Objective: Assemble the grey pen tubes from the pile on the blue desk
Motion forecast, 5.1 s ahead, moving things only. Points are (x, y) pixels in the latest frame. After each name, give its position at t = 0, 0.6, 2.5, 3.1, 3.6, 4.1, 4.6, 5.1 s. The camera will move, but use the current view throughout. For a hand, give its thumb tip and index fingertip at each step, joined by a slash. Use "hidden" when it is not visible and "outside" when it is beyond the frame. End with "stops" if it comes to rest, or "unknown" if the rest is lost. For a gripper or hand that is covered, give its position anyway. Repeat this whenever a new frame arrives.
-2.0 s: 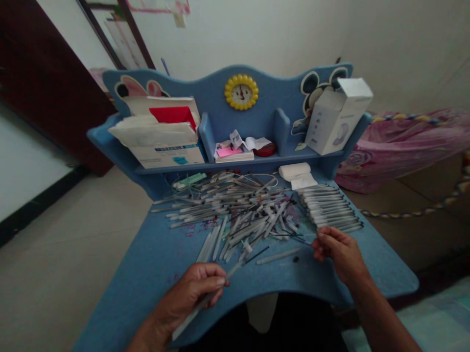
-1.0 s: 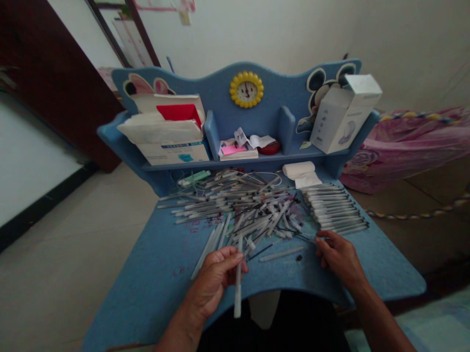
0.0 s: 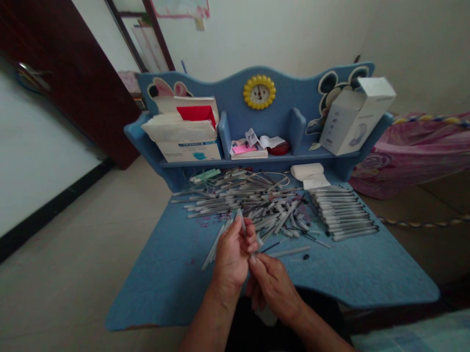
translucent grey pen tube: (245, 235) (202, 213) hidden hidden hidden hidden hidden hidden
translucent grey pen tube: hidden hidden hidden (256, 267) (269, 280) (269, 275) (268, 271) (267, 269)
left hand: (243, 216)/(249, 222) (197, 199)/(201, 200) (218, 214)/(217, 215) (248, 277)/(252, 280) (262, 289)/(264, 295) (263, 281)/(261, 291) (262, 278)/(259, 289) (263, 276)/(261, 288)
right hand: (251, 255)/(249, 278) (257, 272)/(255, 287) (325, 249)/(324, 244) (280, 261)/(288, 278) (285, 269)/(295, 296) (284, 273)/(291, 284) (286, 265)/(293, 284) (283, 265)/(287, 272)

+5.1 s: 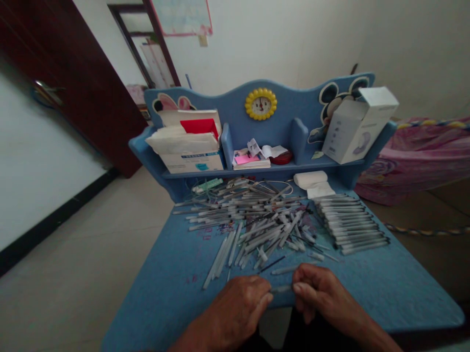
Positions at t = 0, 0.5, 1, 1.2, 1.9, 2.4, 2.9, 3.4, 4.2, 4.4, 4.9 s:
translucent grey pen tube: (274, 289) (272, 287) (274, 285) (272, 285) (267, 282) (230, 259) (257, 250) (269, 244) (201, 221) (233, 210) hidden
thin pen refill with black tip: hidden hidden hidden (295, 277) (296, 277) (320, 249) (320, 251) hidden hidden hidden hidden
left hand: (270, 297)/(268, 310) (269, 295)/(268, 309) (271, 290)/(269, 306) (271, 289)/(266, 310) (266, 289)/(263, 307) (244, 257)/(248, 255) (258, 243)/(259, 243) (271, 241)/(269, 241) (194, 210)/(203, 214) (226, 195)/(231, 200) (281, 227)/(281, 227)
right hand: (291, 285)/(296, 292) (290, 287)/(293, 284) (295, 279)/(297, 280) (302, 278)/(304, 274) (306, 273)/(311, 280) (330, 248)/(335, 253) (331, 244)/(331, 248) (277, 270)/(279, 269) (244, 301)/(259, 325) (281, 277)/(288, 291) (321, 248)/(325, 245)

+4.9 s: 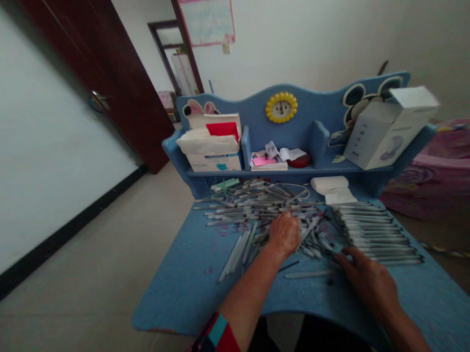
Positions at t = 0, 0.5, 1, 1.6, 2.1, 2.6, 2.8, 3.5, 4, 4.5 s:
translucent grey pen tube: hidden hidden hidden (282, 264) (288, 273) (291, 273) (291, 273) (292, 276) (280, 272) (282, 269)
thin pen refill with black tip: hidden hidden hidden hidden hidden hidden hidden hidden (304, 275) (305, 257)
left hand: (297, 229)/(296, 230) (246, 217)/(246, 218) (241, 215)/(241, 217) (278, 265)/(281, 271) (286, 278)/(290, 283) (289, 277)/(294, 282) (288, 278)/(294, 283) (289, 282)/(294, 289) (288, 262)/(289, 262) (294, 271)/(295, 267)
right hand: (339, 255)/(343, 253) (345, 261)/(348, 256) (351, 271)/(349, 266) (303, 255)/(308, 277) (305, 276)/(305, 271) (309, 268)/(311, 281) (307, 273)/(304, 266) (308, 270)/(313, 286) (304, 275)/(309, 278) (310, 252)/(308, 255)

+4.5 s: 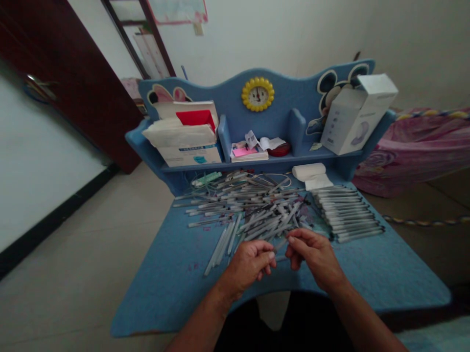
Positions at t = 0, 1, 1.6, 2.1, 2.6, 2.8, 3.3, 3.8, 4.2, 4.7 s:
translucent grey pen tube: (264, 256) (255, 236) (260, 231) (262, 233) (241, 225) (234, 222) hidden hidden hidden hidden
thin pen refill with black tip: (283, 242) (319, 235) (317, 237) (317, 237) hidden hidden hidden hidden hidden hidden
translucent grey pen tube: hidden hidden hidden hidden hidden hidden hidden hidden (228, 250) (257, 260)
left hand: (275, 256)/(276, 253) (253, 228)/(251, 224) (254, 223)/(253, 220) (259, 221)/(260, 221) unknown
right hand: (289, 237)/(287, 240) (333, 236)/(334, 239) (324, 240)/(324, 246) (271, 253)/(274, 274) (263, 284)/(268, 305) (282, 253)/(286, 258) (289, 249)/(290, 240) (279, 264)/(278, 258) (271, 256)/(271, 254) (275, 252)/(282, 271)

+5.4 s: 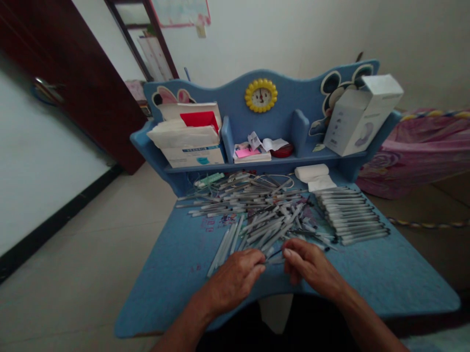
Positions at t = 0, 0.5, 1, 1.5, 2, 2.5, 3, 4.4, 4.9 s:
translucent grey pen tube: (267, 262) (267, 261) (268, 261) (263, 259) (263, 258) (226, 251) (257, 235) (246, 239) (218, 209)
thin pen refill with black tip: hidden hidden hidden hidden (282, 248) (299, 238) hidden hidden hidden
left hand: (263, 268)/(267, 273) (262, 267)/(266, 272) (265, 269)/(267, 277) (263, 259)/(265, 260) (267, 264)/(268, 265) (238, 255)/(240, 251) (257, 227)/(256, 223) (239, 211)/(243, 218) (212, 196)/(218, 203)
right hand: (284, 252)/(285, 260) (283, 249)/(288, 265) (283, 252)/(286, 265) (283, 259)/(288, 261) (285, 247)/(283, 248) (312, 233)/(315, 235) (278, 260)/(274, 255) (254, 253)/(258, 273) (276, 267)/(282, 284)

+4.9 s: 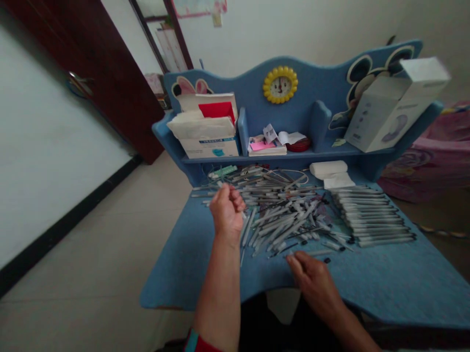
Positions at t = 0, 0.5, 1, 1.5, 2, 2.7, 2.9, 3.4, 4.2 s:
translucent grey pen tube: hidden hidden hidden hidden (245, 213) (283, 259) stops
left hand: (227, 186)/(232, 193) (260, 222)/(261, 219) (239, 211)/(240, 211) (242, 208)/(243, 210) (249, 217)/(252, 218) (278, 266)/(280, 269) (280, 267)/(284, 273) (284, 265)/(284, 276) (281, 262)/(281, 273)
right hand: (286, 260)/(292, 277) (311, 243)/(311, 237) (312, 243)/(314, 238) (317, 251)/(316, 245) (312, 249)/(310, 244) (298, 251)/(303, 267) (300, 256)/(302, 266) (301, 255)/(305, 273) (299, 249)/(303, 264)

